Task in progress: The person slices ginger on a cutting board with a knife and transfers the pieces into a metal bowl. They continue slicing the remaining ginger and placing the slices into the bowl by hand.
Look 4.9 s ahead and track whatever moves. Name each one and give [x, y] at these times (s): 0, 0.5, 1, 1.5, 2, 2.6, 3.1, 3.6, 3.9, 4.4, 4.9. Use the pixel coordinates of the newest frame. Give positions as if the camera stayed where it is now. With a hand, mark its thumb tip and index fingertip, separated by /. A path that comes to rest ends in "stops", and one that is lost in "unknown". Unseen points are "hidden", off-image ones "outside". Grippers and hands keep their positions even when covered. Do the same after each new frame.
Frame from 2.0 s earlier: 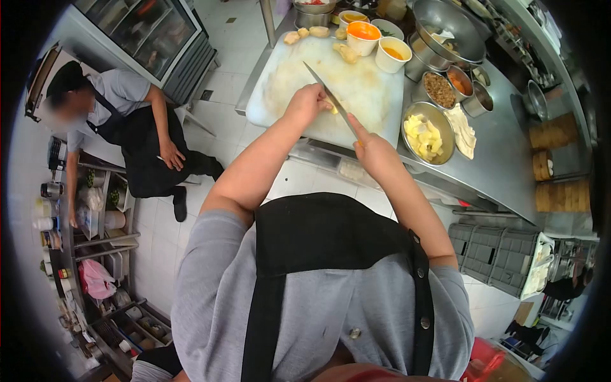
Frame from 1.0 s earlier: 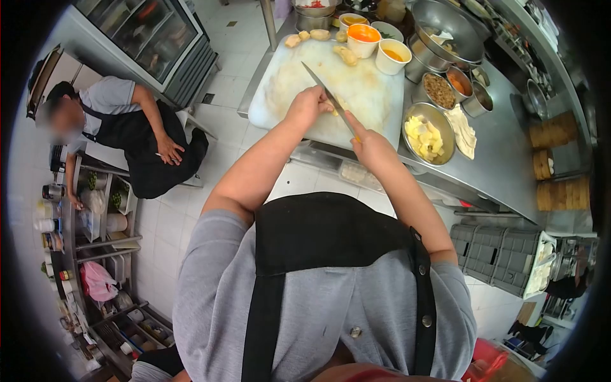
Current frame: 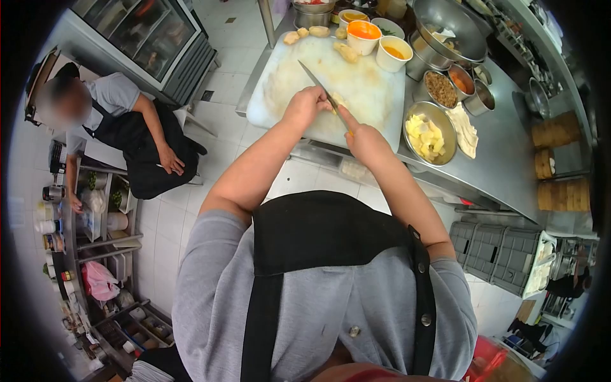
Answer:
chef's knife with yellow-orange handle: [335, 106] [338, 108] [336, 107] [335, 108] [336, 107] [335, 106] [333, 109] [346, 110] [360, 107] [352, 102] [385, 128]
piece of peeled ginger: [328, 105] [330, 106] [329, 106] [329, 106] [329, 107] [328, 106] [327, 104] [325, 102] [322, 96] [318, 86] [313, 76]
left hand: [328, 106]/[322, 99] [326, 106]/[322, 99] [326, 106]/[321, 100] [327, 106]/[323, 98] [326, 107]/[321, 99] [326, 107]/[321, 99] [326, 106]/[320, 99] [321, 105]/[318, 97] [302, 99]/[306, 88] [344, 88]/[349, 69] [317, 69]/[317, 67]
right hand: [350, 137]/[344, 108] [355, 145]/[349, 113] [352, 138]/[345, 108] [351, 139]/[344, 109] [354, 144]/[347, 113] [352, 142]/[346, 111] [351, 138]/[342, 109] [352, 133]/[352, 103] [364, 134]/[368, 101] [362, 131]/[367, 106] [391, 146]/[393, 133]

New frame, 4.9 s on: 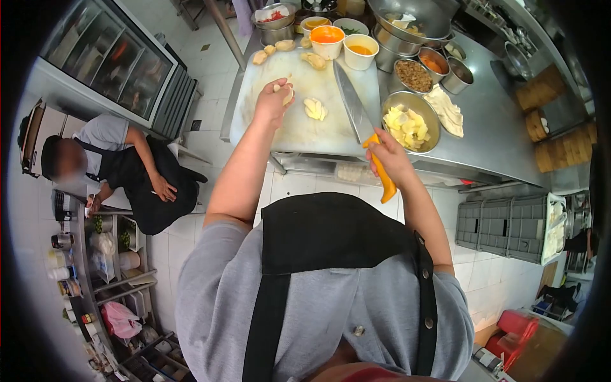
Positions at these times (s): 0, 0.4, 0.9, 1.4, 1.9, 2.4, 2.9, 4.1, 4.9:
chef's knife with yellow-orange handle: [363, 127] [342, 139] [339, 141] [445, 154] [434, 130] [412, 119] [414, 130] [333, 143] [335, 153]
piece of peeled ginger: [284, 91] [279, 117] [279, 117] [279, 117] [279, 117] [279, 117] [279, 117] [278, 114] hidden
left hand: [286, 84]/[287, 81] [308, 95]/[303, 90] [324, 93]/[317, 79] [421, 106]/[421, 100] [408, 126]/[401, 117] [307, 72]/[306, 68] [292, 69]/[290, 72] [280, 120]/[275, 114] [285, 124]/[282, 119]
right hand: [370, 144]/[372, 130] [352, 156]/[350, 145] [343, 154]/[341, 139] [442, 180]/[447, 162] [431, 163]/[437, 146] [414, 156]/[418, 136] [416, 174]/[421, 152] [348, 167]/[345, 144] [347, 176]/[345, 154]

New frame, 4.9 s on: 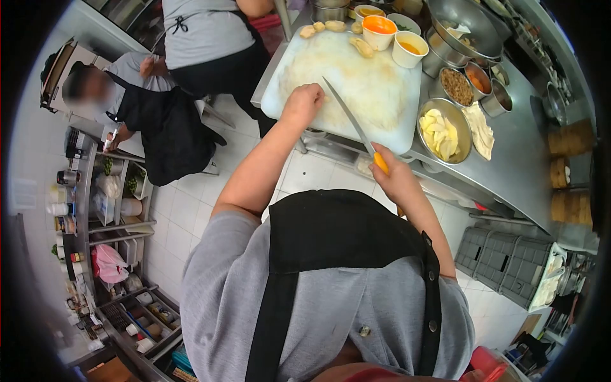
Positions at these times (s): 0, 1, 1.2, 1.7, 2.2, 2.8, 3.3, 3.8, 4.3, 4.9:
chef's knife with yellow-orange handle: [366, 141] [361, 138] [365, 137] [363, 136] [360, 137] [358, 135] [358, 134] [360, 129] stops
left hand: [321, 101]/[319, 96] [321, 100]/[320, 94] [327, 96]/[323, 94] [332, 115]/[331, 104] [331, 99]/[327, 95] stops
right hand: [372, 167]/[375, 144] [370, 163]/[371, 143] [372, 163]/[374, 147] [368, 158]/[370, 141] [364, 159]/[367, 141] [363, 159]/[366, 139] [363, 158]/[367, 137] [368, 152]/[370, 131] stops

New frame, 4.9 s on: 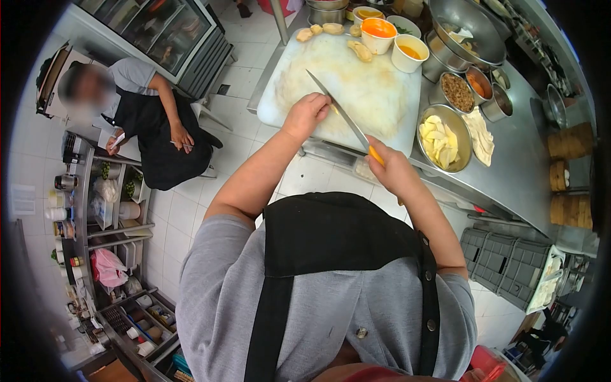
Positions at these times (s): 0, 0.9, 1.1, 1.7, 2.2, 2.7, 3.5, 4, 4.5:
right hand: [368, 159]/[369, 136] [369, 164]/[370, 140] [369, 162]/[369, 139] [364, 157]/[365, 135] [366, 162]/[368, 140] [369, 162]/[372, 140] [366, 163]/[368, 141] [356, 149]/[360, 129] [365, 163]/[367, 141]

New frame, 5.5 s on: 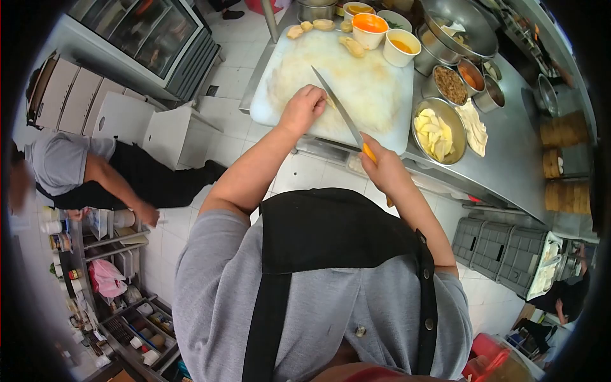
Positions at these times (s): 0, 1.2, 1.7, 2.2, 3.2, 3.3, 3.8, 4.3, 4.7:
chef's knife with yellow-orange handle: [354, 132] [362, 137] [384, 140] [358, 143] [364, 142] [364, 143] [350, 127] [351, 129] [356, 137]
piece of peeled ginger: [327, 101] [321, 100] [333, 62] [318, 104] [328, 105] stops
left hand: [322, 102]/[322, 97] [318, 104]/[312, 99] [336, 71]/[331, 62] [321, 105]/[313, 103] [327, 102]/[321, 101] stops
right hand: [362, 156]/[364, 134] [368, 159]/[370, 138] [386, 165]/[391, 142] [368, 169]/[367, 144] [375, 174]/[374, 148] [375, 174]/[374, 149] [358, 154]/[357, 129] [359, 157]/[358, 132] [364, 166]/[365, 139]

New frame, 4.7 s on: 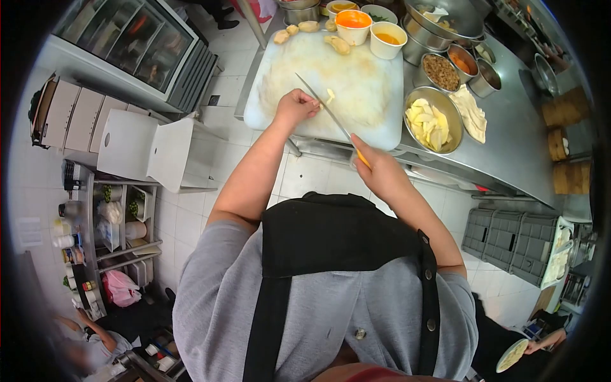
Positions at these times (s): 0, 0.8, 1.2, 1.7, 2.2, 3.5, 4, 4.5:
chef's knife with yellow-orange handle: [345, 133] [343, 130] [330, 117] [341, 131] [336, 124] [333, 120] [362, 127] [347, 134]
piece of peeled ginger: [319, 105] [319, 105] [317, 104] [318, 105] [317, 104] [315, 102] [309, 105] [303, 107]
left hand: [317, 101]/[312, 102] [316, 102]/[312, 102] [315, 102]/[311, 103] [315, 102]/[312, 102] [315, 102]/[312, 103] [315, 106]/[310, 99] [314, 90]/[312, 81] [322, 87]/[312, 78]
right hand: [356, 161]/[354, 134] [356, 159]/[353, 133] [340, 143]/[338, 118] [352, 159]/[350, 132] [346, 151]/[344, 125] [342, 141]/[340, 118] [373, 145]/[370, 127] [357, 150]/[354, 132]

